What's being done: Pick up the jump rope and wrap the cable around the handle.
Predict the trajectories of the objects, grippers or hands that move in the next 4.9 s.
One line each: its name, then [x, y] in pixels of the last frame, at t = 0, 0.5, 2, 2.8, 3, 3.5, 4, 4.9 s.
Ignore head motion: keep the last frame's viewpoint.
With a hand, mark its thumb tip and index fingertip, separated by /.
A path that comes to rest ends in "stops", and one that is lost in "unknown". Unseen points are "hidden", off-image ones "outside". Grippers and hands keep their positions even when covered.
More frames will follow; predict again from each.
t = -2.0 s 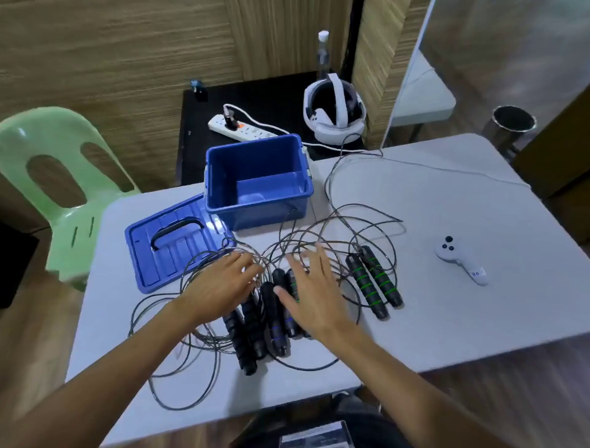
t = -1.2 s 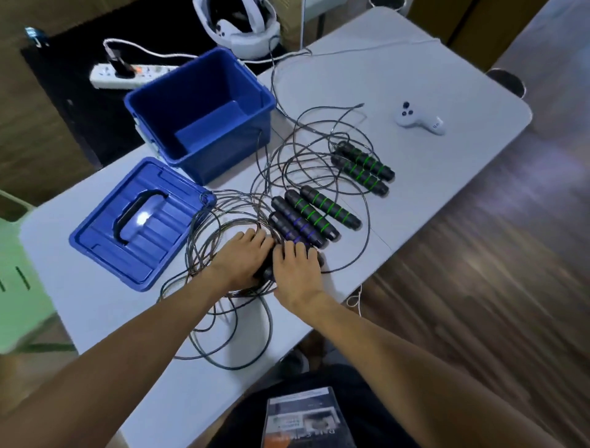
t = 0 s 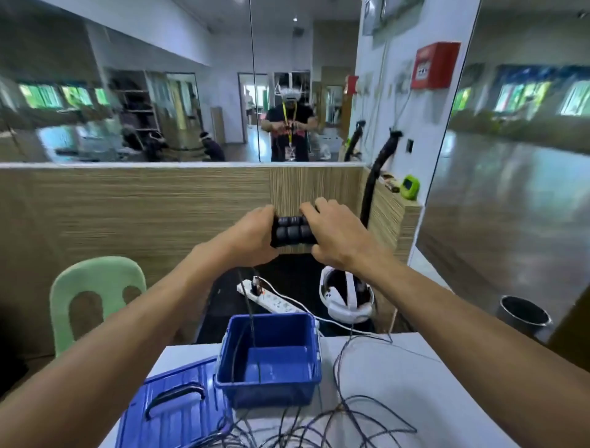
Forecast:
jump rope with black handles: [292, 231] [276, 217] [286, 175] [279, 197] [280, 243] [302, 257] [297, 245] [297, 247]
left hand: [274, 245]/[272, 225] [265, 236]/[258, 215] [267, 236]/[288, 250] [294, 244]/[296, 266] [273, 243]/[272, 254] [299, 233]/[297, 245] [308, 256]/[316, 258] [308, 255]/[323, 275]
right hand: [316, 240]/[307, 212] [295, 230]/[289, 202] [274, 198]/[302, 184] [287, 219]/[287, 212] [294, 259]/[283, 235] [306, 253]/[309, 231] [309, 254]/[314, 235] [316, 246]/[314, 235]

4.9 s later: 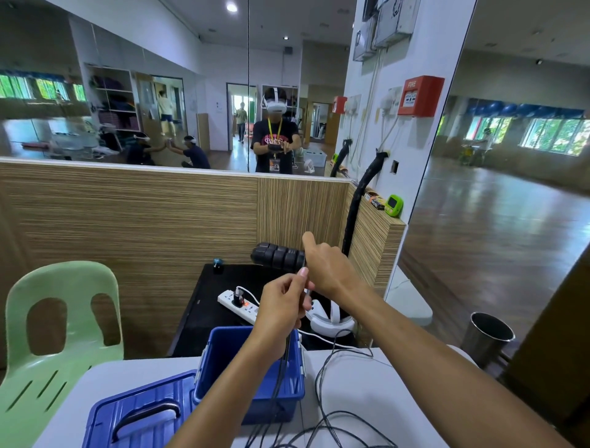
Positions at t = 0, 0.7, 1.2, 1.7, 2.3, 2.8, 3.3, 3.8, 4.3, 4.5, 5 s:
jump rope with black handles: [293, 260] [285, 268] [283, 301] [277, 322] [258, 284] [279, 291] [281, 290] [284, 304] [283, 296] [282, 298] [270, 303]
left hand: [303, 268]/[316, 288] [287, 294]/[290, 307] [273, 307]/[276, 311] [274, 296]/[262, 292] [304, 277]/[298, 292] [274, 336]/[288, 281] [287, 312]/[295, 296] [278, 304]/[281, 303] [278, 307]/[288, 320] [283, 314]/[290, 325] [266, 328]/[271, 347]
right hand: [308, 259]/[307, 248] [288, 276]/[289, 261] [281, 324]/[289, 288] [277, 331]/[283, 302] [295, 293]/[305, 280] [286, 293]/[287, 274] [283, 298]/[294, 286] [286, 309]/[292, 298] [287, 302]/[297, 289] [290, 305]/[296, 289] [272, 321]/[282, 301]

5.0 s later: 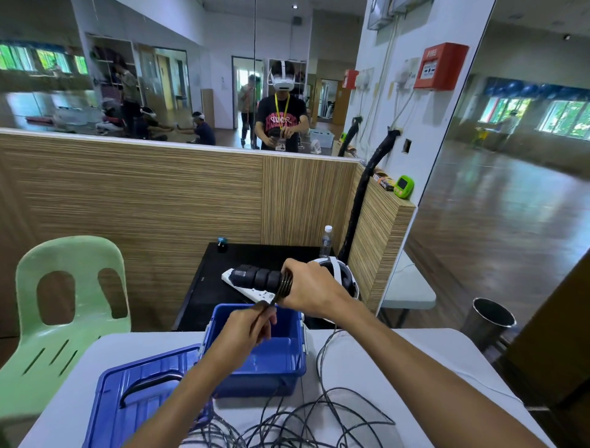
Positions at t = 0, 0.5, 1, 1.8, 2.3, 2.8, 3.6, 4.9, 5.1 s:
jump rope with black handles: [274, 282] [269, 298] [271, 318] [286, 266] [281, 268] [282, 273] [275, 312] [280, 269] [283, 268]
left hand: [269, 306]/[274, 325] [252, 301]/[260, 305] [257, 279]/[258, 277] [287, 267]/[299, 289] [282, 271]/[291, 292] [267, 300]/[270, 317] [262, 278]/[264, 274] [270, 271]/[276, 296] [268, 292]/[271, 319]
right hand: [276, 300]/[286, 280] [253, 327]/[270, 297] [269, 331]/[280, 298] [287, 270]/[288, 242] [279, 277]/[289, 253] [272, 295]/[277, 267] [263, 325]/[282, 294] [269, 279]/[285, 253] [269, 278]/[285, 253]

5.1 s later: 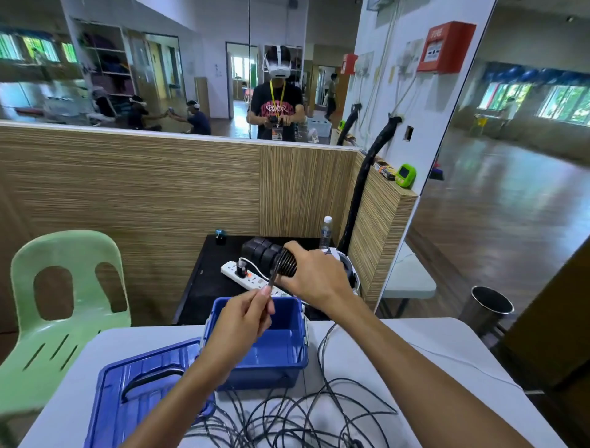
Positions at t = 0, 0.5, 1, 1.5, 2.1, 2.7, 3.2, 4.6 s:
jump rope with black handles: [284, 261] [281, 275] [270, 316] [281, 292] [281, 270] [284, 271] [284, 277] [293, 271]
left hand: [269, 287]/[273, 314] [257, 299]/[262, 313] [259, 274]/[248, 272] [252, 287]/[258, 280] [281, 274]/[286, 297] [273, 280]/[275, 307] [253, 292]/[253, 322] [276, 274]/[277, 286]
right hand: [269, 272]/[286, 245] [262, 302]/[270, 271] [256, 334]/[261, 306] [270, 303]/[270, 267] [272, 280]/[277, 239] [274, 282]/[284, 253] [267, 302]/[269, 265] [281, 277]/[288, 242]

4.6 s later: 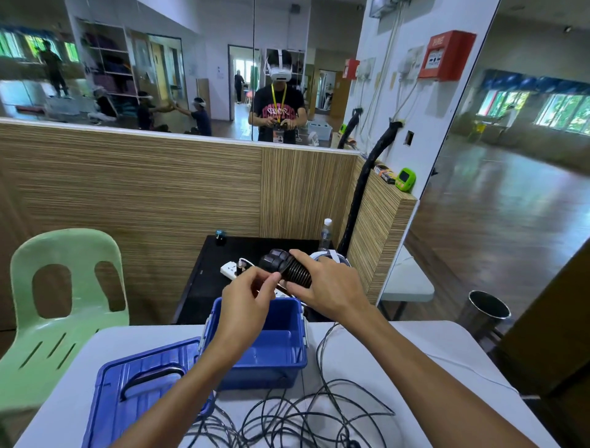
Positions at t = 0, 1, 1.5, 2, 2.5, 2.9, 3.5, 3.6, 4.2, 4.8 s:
jump rope with black handles: [295, 271] [298, 278] [292, 281] [281, 314] [279, 322] [289, 276] [293, 273] [296, 274] [292, 284] [281, 337]
left hand: [279, 273]/[279, 285] [273, 303]/[280, 319] [268, 288]/[262, 320] [280, 281]/[262, 305] [294, 268]/[267, 268] [280, 269]/[274, 280] [274, 283]/[279, 305] [273, 289]/[277, 315] [265, 296]/[252, 324] [277, 300]/[267, 287]
right hand: [282, 276]/[290, 242] [283, 285]/[291, 259] [275, 296]/[279, 263] [267, 332]/[263, 291] [265, 334]/[276, 296] [276, 286]/[294, 259] [279, 281]/[295, 244] [282, 282]/[298, 245] [278, 296]/[279, 250] [271, 348]/[259, 308]

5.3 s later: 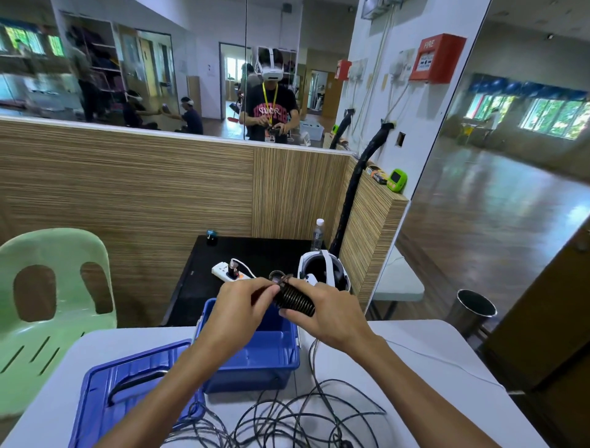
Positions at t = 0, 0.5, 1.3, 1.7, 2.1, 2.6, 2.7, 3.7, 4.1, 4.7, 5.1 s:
jump rope with black handles: [295, 298] [285, 298] [292, 291] [296, 284] [296, 290] [296, 296] [292, 294] [292, 294] [298, 294] [292, 296] [289, 314]
left hand: [273, 284]/[280, 291] [264, 280]/[264, 284] [270, 284]/[269, 287] [263, 275]/[267, 277] [276, 277]/[279, 269] [270, 284]/[271, 270] [266, 282]/[266, 272] [281, 251]/[282, 274] [282, 294]/[289, 301] [267, 295]/[254, 327] [268, 316]/[249, 340]
right hand: [280, 308]/[286, 272] [270, 304]/[276, 269] [273, 298]/[287, 270] [281, 288]/[292, 266] [290, 281]/[297, 274] [279, 294]/[293, 281] [275, 307]/[289, 283] [286, 301]/[286, 270] [296, 305]/[294, 270] [284, 307]/[287, 272] [286, 328]/[277, 288]

